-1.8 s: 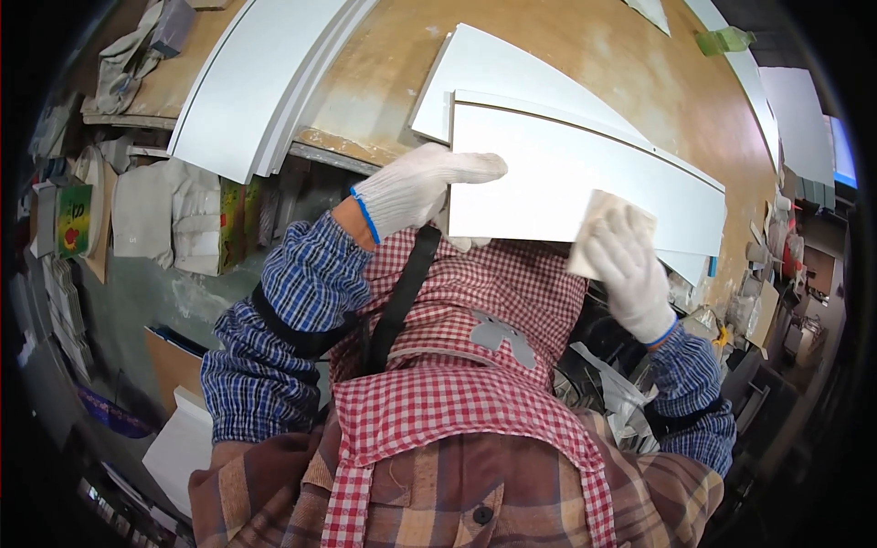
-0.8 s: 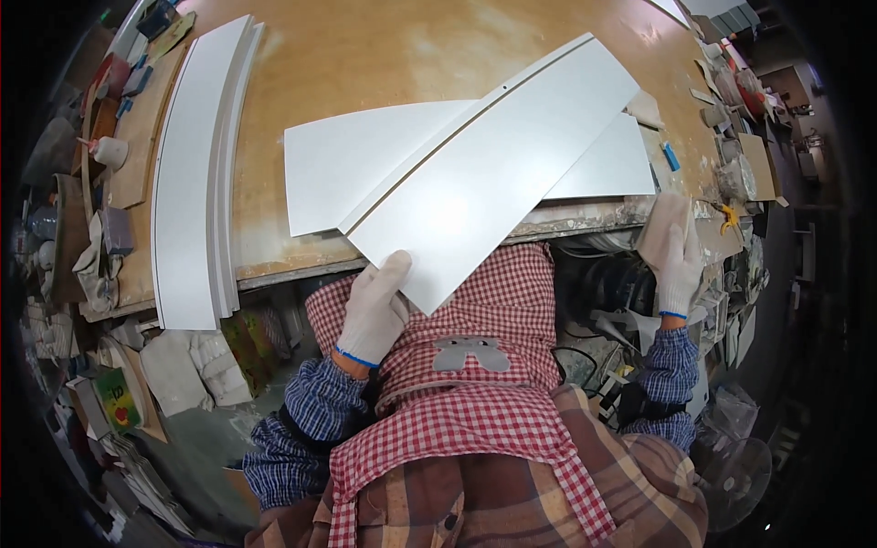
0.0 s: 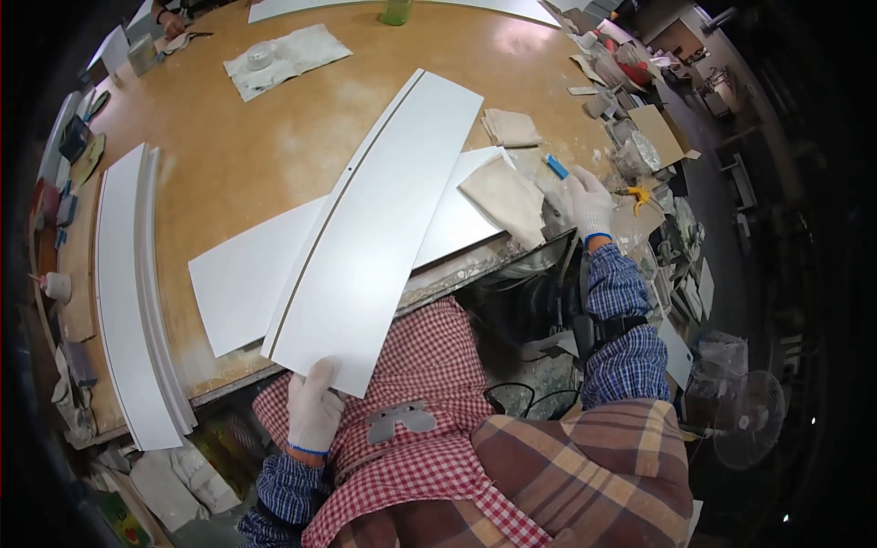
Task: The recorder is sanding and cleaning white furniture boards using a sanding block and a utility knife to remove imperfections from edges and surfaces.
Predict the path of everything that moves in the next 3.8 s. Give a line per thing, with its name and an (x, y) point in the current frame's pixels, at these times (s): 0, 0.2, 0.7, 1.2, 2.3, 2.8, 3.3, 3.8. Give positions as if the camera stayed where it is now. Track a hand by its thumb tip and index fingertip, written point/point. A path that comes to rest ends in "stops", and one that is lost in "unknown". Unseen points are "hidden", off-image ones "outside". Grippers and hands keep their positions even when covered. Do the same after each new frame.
white grooved board: (377, 222) (377, 220) (377, 222) (375, 219) (336, 262) (334, 263) (335, 264) (333, 272)
small metal knife blade: hidden hidden (549, 208) (547, 228) (442, 124) (415, 145) (390, 220) (355, 323)
left hand: (321, 358)/(325, 342) (322, 362)/(325, 347) (320, 366)/(322, 346) (325, 367)/(327, 348) (278, 423)/(275, 398) (282, 426)/(279, 400) (251, 412)/(269, 390) (245, 400)/(264, 383)
right hand: (569, 178)/(571, 170) (579, 193)/(581, 189) (549, 221)/(552, 217) (545, 236)/(551, 233) (456, 136)/(455, 129) (434, 152)/(424, 145) (403, 244)/(394, 231) (385, 336)/(369, 323)

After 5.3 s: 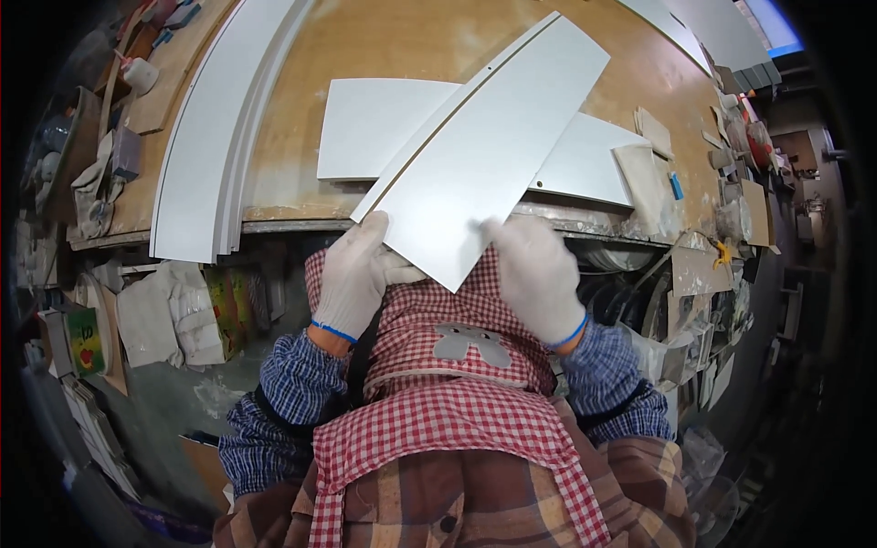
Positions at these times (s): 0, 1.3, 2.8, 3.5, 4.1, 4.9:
small metal knife blade: (477, 226) (501, 372) (325, 204) (325, 203) (347, 162) (507, 22)
left hand: (377, 212)/(403, 209) (395, 225)/(407, 214) (434, 253)/(437, 230) (433, 248)/(433, 228) (436, 251)/(438, 229) (382, 302)/(380, 280)
right hand: (500, 258)/(482, 240) (522, 369)/(507, 359) (398, 230)/(369, 206) (402, 230)/(377, 199) (421, 183)/(396, 162) (517, 49)/(509, 43)

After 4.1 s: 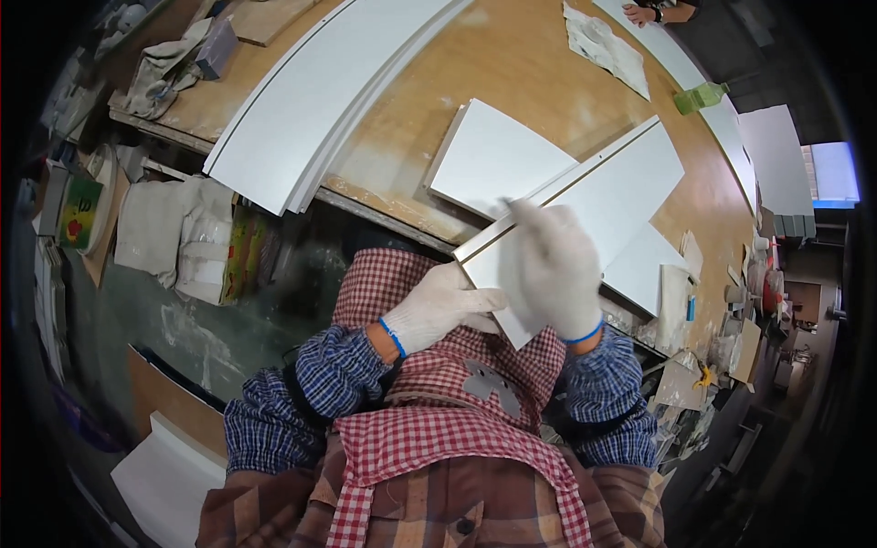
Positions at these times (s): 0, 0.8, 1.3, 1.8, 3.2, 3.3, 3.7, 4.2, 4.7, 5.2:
white grooved board: (589, 216) (554, 227) (548, 228) (569, 218) (549, 206) (541, 199) (537, 198) (545, 200) (529, 219) (562, 223)
beige folded sanding cloth: (671, 307) (671, 307) (671, 307) (671, 307) (671, 307) (671, 307) (667, 296) (625, 257) (652, 157) (436, 226)
small metal knife blade: (506, 204) (634, 125) (659, 114) hidden (677, 341) (686, 349) (689, 344) (694, 337) (694, 337) hidden
left hand: (496, 297)/(498, 275) (429, 322)/(427, 299) (426, 335)/(427, 304) (430, 320)/(433, 300) (406, 253)/(420, 248) (400, 248)/(411, 242) (392, 250)/(402, 237) (404, 274)/(412, 250) (382, 281)/(392, 250) (320, 225)/(422, 238)
right hand: (519, 236)/(507, 208) (620, 143)/(615, 134) (653, 130)/(650, 122) (411, 259)/(412, 247) (658, 351)/(658, 341) (673, 349)/(675, 342) (669, 306)/(686, 298) (591, 287)/(602, 250) (614, 161)/(613, 136) (427, 263)/(420, 233)

